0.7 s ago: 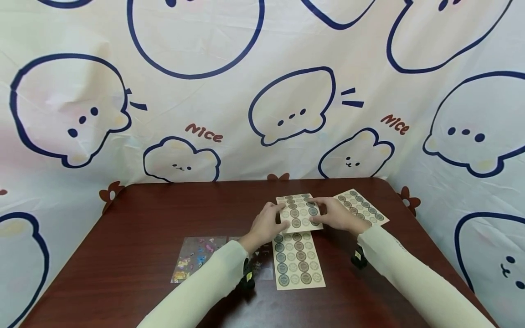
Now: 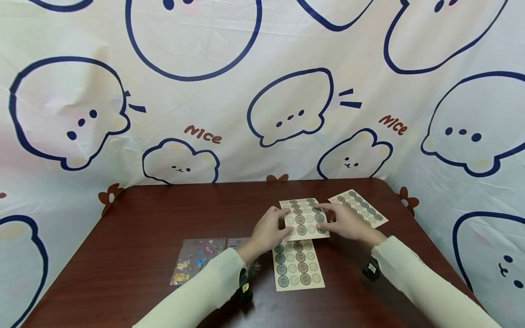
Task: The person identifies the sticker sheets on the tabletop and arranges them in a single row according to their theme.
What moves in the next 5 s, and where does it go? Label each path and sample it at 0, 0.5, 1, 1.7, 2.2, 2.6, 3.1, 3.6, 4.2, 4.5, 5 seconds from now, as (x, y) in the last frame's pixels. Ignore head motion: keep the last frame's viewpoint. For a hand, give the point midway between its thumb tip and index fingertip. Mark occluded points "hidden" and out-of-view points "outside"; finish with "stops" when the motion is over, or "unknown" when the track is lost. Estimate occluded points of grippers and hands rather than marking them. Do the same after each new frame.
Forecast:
beige sheet of round stickers: (304, 219) (310, 225) (314, 229) (322, 234) (328, 237) (331, 238) (334, 244) (338, 246) (341, 251) (340, 253) (340, 255)
left hand: (287, 219) (293, 226) (296, 232) (304, 236) (309, 239) (313, 242) (317, 247) (320, 250) (321, 255) (320, 254) (319, 261)
right hand: (309, 216) (317, 222) (320, 227) (328, 230) (333, 233) (335, 235) (339, 240) (342, 243) (346, 247) (346, 249) (345, 252)

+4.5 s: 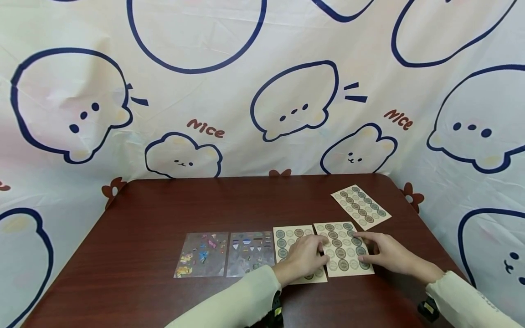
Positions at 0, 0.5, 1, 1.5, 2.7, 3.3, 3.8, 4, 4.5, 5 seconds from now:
left hand: (323, 250) (321, 257) (319, 261) (320, 261) (321, 257) (319, 261) (320, 261) (320, 262) (320, 261) (324, 250)

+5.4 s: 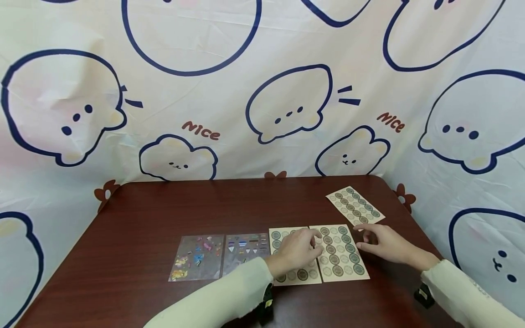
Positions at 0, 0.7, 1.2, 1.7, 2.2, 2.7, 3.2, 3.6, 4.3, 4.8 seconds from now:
beige sheet of round stickers: (355, 208) (355, 208) (355, 208) (354, 207) (355, 207) (351, 204) (347, 202) (345, 200) (329, 198) (316, 199)
left hand: (316, 242) (314, 231) (311, 225) (307, 218) (305, 218) (301, 216) (295, 213) (289, 214) (286, 209) (285, 207)
right hand: (350, 237) (355, 222) (358, 213) (363, 209) (363, 207) (358, 207) (353, 206) (351, 203) (334, 200) (321, 201)

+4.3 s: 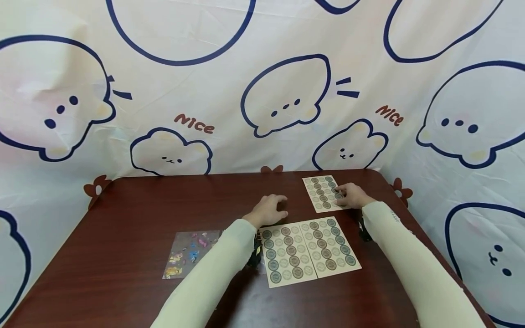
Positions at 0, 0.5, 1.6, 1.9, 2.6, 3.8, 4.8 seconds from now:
beige sheet of round stickers: (326, 193) (313, 194) (296, 198) (295, 199) stops
right hand: (331, 195) (318, 196) (300, 200) stops

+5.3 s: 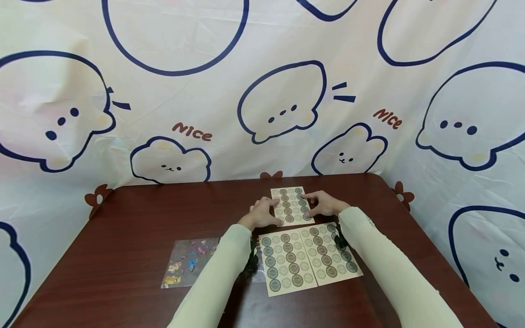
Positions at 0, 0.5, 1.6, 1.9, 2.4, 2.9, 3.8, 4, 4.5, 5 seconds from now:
beige sheet of round stickers: (292, 206) (292, 205) (293, 205) (294, 204) (295, 205) (295, 206) (303, 210) (305, 211) (309, 214) (315, 217)
left hand: (277, 210) (276, 210) (278, 210) (278, 211) (278, 203) (280, 204) (287, 207) (289, 208) (292, 212) (298, 215)
right hand: (297, 205) (297, 204) (298, 205) (299, 205) (300, 204) (300, 203) (308, 205) (310, 206) (314, 207) (321, 210)

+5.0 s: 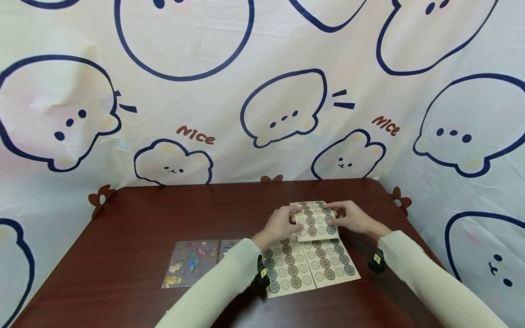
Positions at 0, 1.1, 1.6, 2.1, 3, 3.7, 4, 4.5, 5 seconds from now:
beige sheet of round stickers: (314, 220) (328, 226) (337, 230) (346, 234) (362, 242) (369, 246) (370, 247) (372, 249) (374, 250)
left hand: (297, 217) (311, 224) (320, 228) (328, 232) (344, 239) (352, 243) (355, 245) (356, 250) (357, 253)
right hand: (320, 213) (335, 219) (343, 224) (353, 228) (369, 235) (375, 240) (375, 244) (377, 248) (380, 250)

